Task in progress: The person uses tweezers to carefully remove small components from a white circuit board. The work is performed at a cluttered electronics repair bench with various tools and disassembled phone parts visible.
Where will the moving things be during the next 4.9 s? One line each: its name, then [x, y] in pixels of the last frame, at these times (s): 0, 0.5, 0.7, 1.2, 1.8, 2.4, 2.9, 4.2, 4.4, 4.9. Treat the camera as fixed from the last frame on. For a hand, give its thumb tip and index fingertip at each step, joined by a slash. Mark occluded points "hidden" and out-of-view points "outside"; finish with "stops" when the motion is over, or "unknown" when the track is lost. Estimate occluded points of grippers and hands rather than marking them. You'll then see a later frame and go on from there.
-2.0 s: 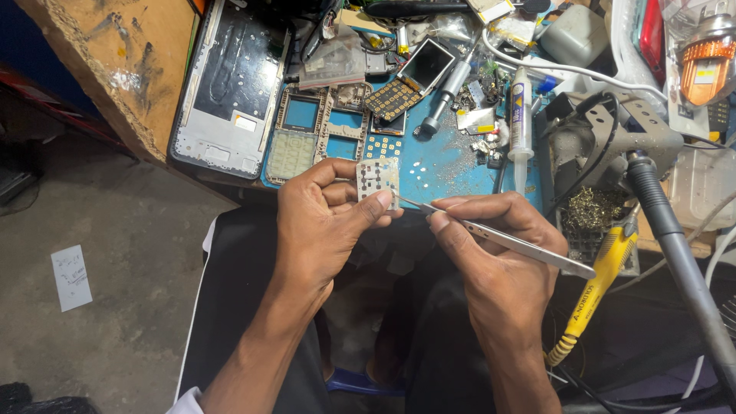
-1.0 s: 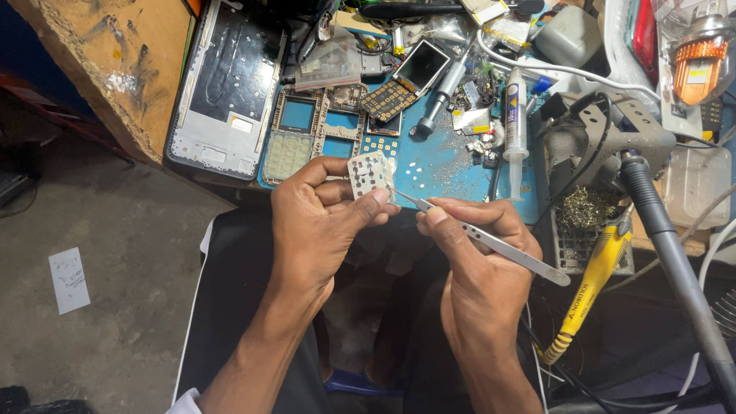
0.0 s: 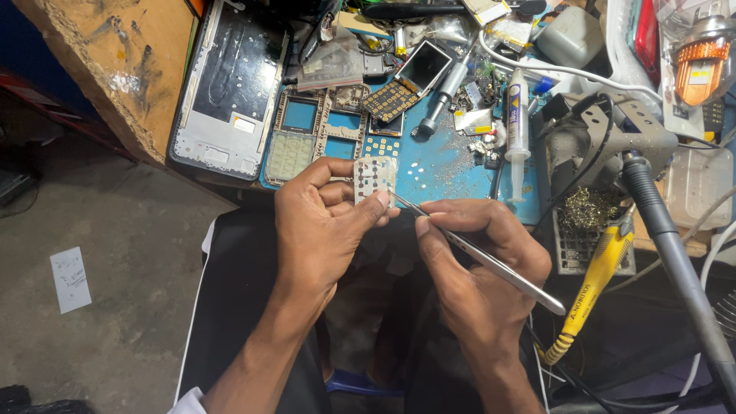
metal tweezers: [478, 253] [484, 245] [483, 246] [487, 246] [488, 248] [486, 245] [487, 245] [485, 240] [493, 243] [486, 241]
right hand: [423, 223]/[438, 221] [430, 220]/[445, 221] [429, 220]/[443, 220] [433, 220]/[446, 220] [433, 221]/[448, 220] [432, 221]/[447, 218] [433, 220]/[448, 218] [432, 219]/[451, 215] [436, 220]/[456, 217] [431, 221]/[452, 221]

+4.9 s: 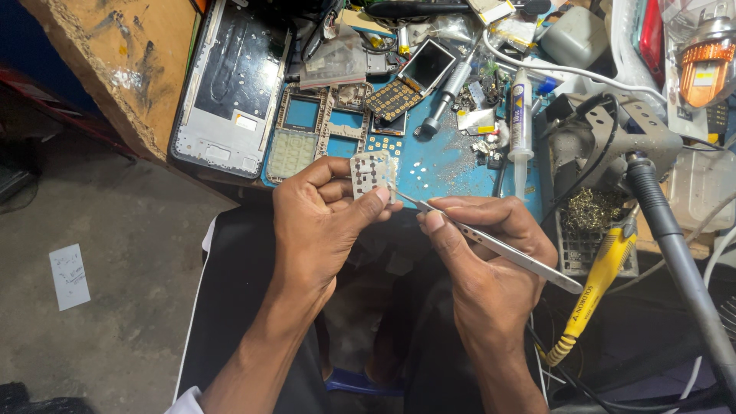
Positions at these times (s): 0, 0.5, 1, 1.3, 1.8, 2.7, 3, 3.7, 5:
white keypad circuit board: [373, 177] [377, 175] [374, 178] [374, 180] [388, 183] [408, 193] [413, 196] [410, 192] [413, 190]
left hand: [385, 188]/[376, 170] [386, 187]/[381, 170] [387, 190]/[377, 171] [387, 192]/[377, 174] [399, 196]/[389, 177] [413, 203]/[409, 175] [417, 208]/[412, 177] [406, 197]/[408, 176] [395, 186]/[406, 169]
right hand: [432, 220]/[453, 219] [435, 217]/[453, 217] [432, 220]/[450, 219] [445, 214]/[460, 203] [444, 208]/[441, 195] [427, 218]/[429, 204] [428, 220]/[431, 210] [437, 211]/[433, 203] [443, 215]/[436, 218]

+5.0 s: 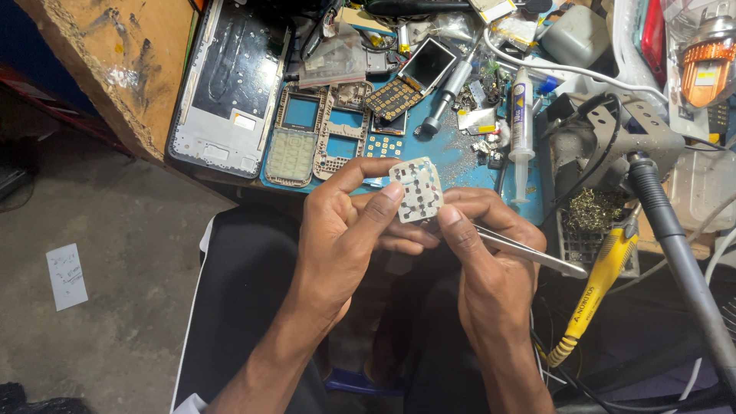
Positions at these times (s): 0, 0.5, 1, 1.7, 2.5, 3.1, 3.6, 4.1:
white keypad circuit board: [416, 190] [404, 188] [374, 182] stops
metal tweezers: [497, 239] [511, 239] [513, 232] [497, 229] [494, 230] [495, 230] [491, 230] [508, 232]
left hand: [398, 185]/[408, 168] [390, 187]/[399, 159] [364, 181]/[371, 156] [368, 183]/[373, 163] [369, 183]/[375, 164] [369, 183]/[376, 165] [369, 185]/[376, 166] [374, 181]/[377, 171]
right hand: [446, 215]/[439, 217] [455, 212]/[458, 201] [462, 206]/[476, 191] [450, 206]/[459, 191] [450, 207]/[457, 190] [448, 208]/[455, 192] [448, 205]/[453, 193] [455, 211]/[468, 198]

